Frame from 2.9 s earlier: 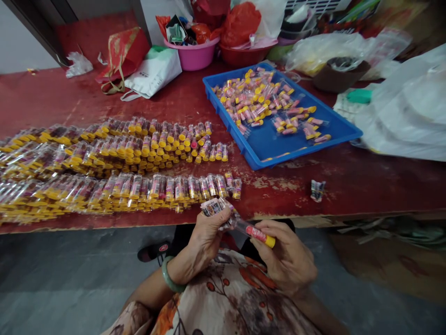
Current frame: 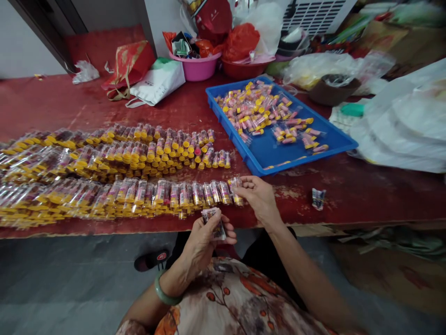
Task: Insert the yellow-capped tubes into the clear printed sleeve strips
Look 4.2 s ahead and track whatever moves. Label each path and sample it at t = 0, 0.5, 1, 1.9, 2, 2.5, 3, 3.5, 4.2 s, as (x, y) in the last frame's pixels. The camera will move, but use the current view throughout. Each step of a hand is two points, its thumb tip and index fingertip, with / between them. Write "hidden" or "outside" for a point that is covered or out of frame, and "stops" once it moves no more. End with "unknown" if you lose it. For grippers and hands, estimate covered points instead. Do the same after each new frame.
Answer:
bunch of clear printed sleeves: (213, 222) (219, 219) (215, 211) (225, 215) (224, 217) (219, 213) (217, 215) (222, 219) (225, 223)
yellow-capped pink tube: hidden hidden hidden (261, 239) (261, 237) (263, 236) (255, 238) (242, 225) (242, 222)
left hand: (221, 211)/(229, 220) (225, 213)/(230, 216) (229, 210)/(225, 211) (241, 215)/(238, 214) (238, 215)/(233, 213) (232, 211)/(229, 214) (236, 215)/(232, 218) (241, 222)/(240, 223) (245, 226)/(244, 228)
right hand: (233, 185)/(238, 180) (268, 147)/(269, 149) (248, 144)/(249, 139) (245, 222)/(246, 227) (251, 222)/(247, 223) (266, 243)/(269, 236) (251, 247)/(256, 241) (256, 242)/(256, 227) (255, 240)/(252, 229)

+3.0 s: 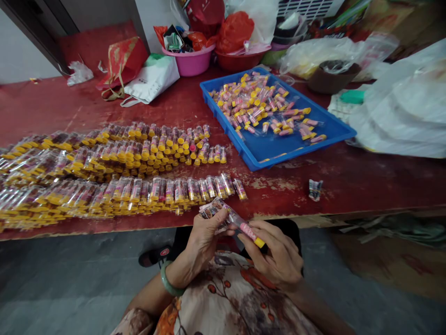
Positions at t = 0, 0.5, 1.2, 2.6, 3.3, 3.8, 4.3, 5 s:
bunch of clear printed sleeves: (211, 209) (215, 214) (218, 217) (201, 215) (207, 202) (212, 200) (205, 202) (205, 205)
yellow-capped pink tube: (247, 231) (234, 219) (235, 216) (203, 130) stops
yellow-capped pink tube: hidden hidden hidden hidden hidden (257, 214) (255, 225) (240, 229)
left hand: (229, 209)/(226, 212) (233, 215)/(233, 216) (237, 219)/(238, 221) (206, 203)/(213, 206) (214, 195)/(215, 199) (226, 198)/(220, 195) (222, 201)/(215, 196) (221, 201)/(216, 203)
right hand: (244, 239)/(247, 233) (249, 234)/(247, 220) (247, 232)/(243, 222) (200, 132)/(202, 131) unknown

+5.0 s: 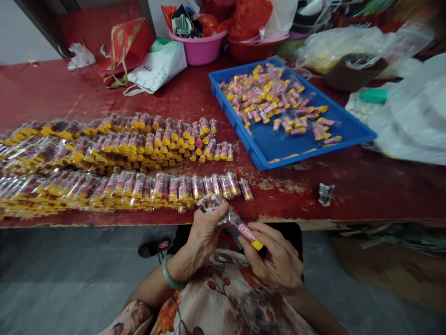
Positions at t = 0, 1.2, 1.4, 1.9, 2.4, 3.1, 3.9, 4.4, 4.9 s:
bunch of clear printed sleeves: (210, 205) (221, 213) (221, 213) (220, 213) (218, 213) (193, 196) (197, 207) (222, 203) (246, 200)
yellow-capped pink tube: (247, 233) (241, 216) (240, 216) (240, 214) (237, 211) (220, 178) hidden hidden hidden
left hand: (229, 202)/(221, 204) (243, 225)/(243, 216) (242, 225)/(242, 215) (243, 225)/(242, 215) (240, 224)/(238, 216) (200, 186)/(206, 190) (204, 202)/(213, 211) unknown
right hand: (245, 246)/(254, 234) (253, 232)/(252, 232) (250, 233)/(249, 232) (250, 234)/(245, 239) (247, 231)/(243, 237) (218, 176)/(219, 164) (240, 103)/(244, 107) unknown

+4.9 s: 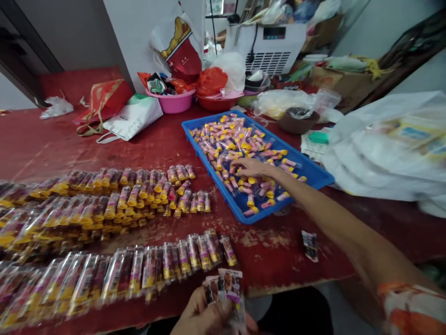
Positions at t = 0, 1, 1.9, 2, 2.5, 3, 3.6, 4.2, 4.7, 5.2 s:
bunch of clear printed sleeves: (225, 292) (223, 287) (206, 318) (207, 319) (207, 322) (203, 319) (202, 318) (204, 322) (204, 319) (202, 318)
yellow-capped pink tube: hidden (270, 326) outside outside outside outside outside outside outside outside
left hand: (230, 295)/(248, 314) (249, 295)/(238, 281) (220, 317)/(213, 301) (220, 313)/(213, 304) (228, 320)/(221, 307) (229, 320)/(221, 313) (229, 319)/(220, 312) (226, 326)/(221, 314) (231, 325)/(222, 315) (225, 317)/(218, 314)
right hand: (237, 173)/(230, 166) (251, 297)/(244, 286) outside outside outside outside outside outside outside outside

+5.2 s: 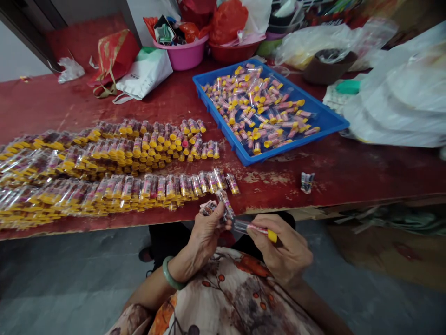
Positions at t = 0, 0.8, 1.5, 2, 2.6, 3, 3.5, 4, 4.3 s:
bunch of clear printed sleeves: (209, 208) (208, 211) (209, 210) (213, 210) (212, 211) (212, 212) (214, 214) (225, 221) (222, 217)
yellow-capped pink tube: (256, 230) (243, 226) (248, 235) (249, 233) (260, 234) (251, 236) (239, 226) (242, 224) (239, 218)
left hand: (225, 204)/(221, 210) (225, 207)/(222, 212) (226, 206)/(222, 216) (231, 209)/(227, 217) (227, 206)/(223, 215) (228, 210)/(227, 218) (234, 215)/(232, 223) (247, 233)/(242, 234) (243, 224)/(240, 229)
right hand: (251, 228)/(255, 227) (245, 233)/(238, 233) (243, 230)/(241, 240) (244, 228)/(241, 238) (257, 234)/(260, 228) (245, 239)/(244, 237) (244, 247)/(244, 222) (232, 244)/(241, 198) (235, 235)/(244, 201)

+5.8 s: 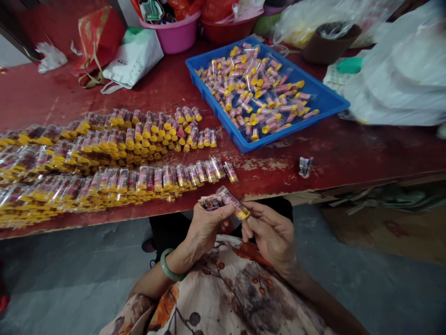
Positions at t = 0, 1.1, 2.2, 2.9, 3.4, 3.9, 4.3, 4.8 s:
bunch of clear printed sleeves: (211, 203) (211, 201) (180, 197) (189, 198) (187, 203) (199, 214) (213, 223) (229, 218)
yellow-capped pink tube: (233, 204) (231, 204) (199, 155) hidden hidden hidden hidden hidden
yellow-capped pink tube: hidden hidden hidden hidden hidden (231, 234) (246, 242) (276, 239)
left hand: (235, 205)/(228, 209) (232, 203)/(227, 206) (191, 188)/(201, 186) (197, 191)/(202, 190) (196, 198)/(200, 193) (211, 217)/(211, 211) (225, 220)/(223, 211) (248, 215)/(241, 218)
right hand: (251, 219)/(243, 205) (246, 219)/(242, 208) (202, 149)/(208, 148) (247, 119)/(243, 116) unknown

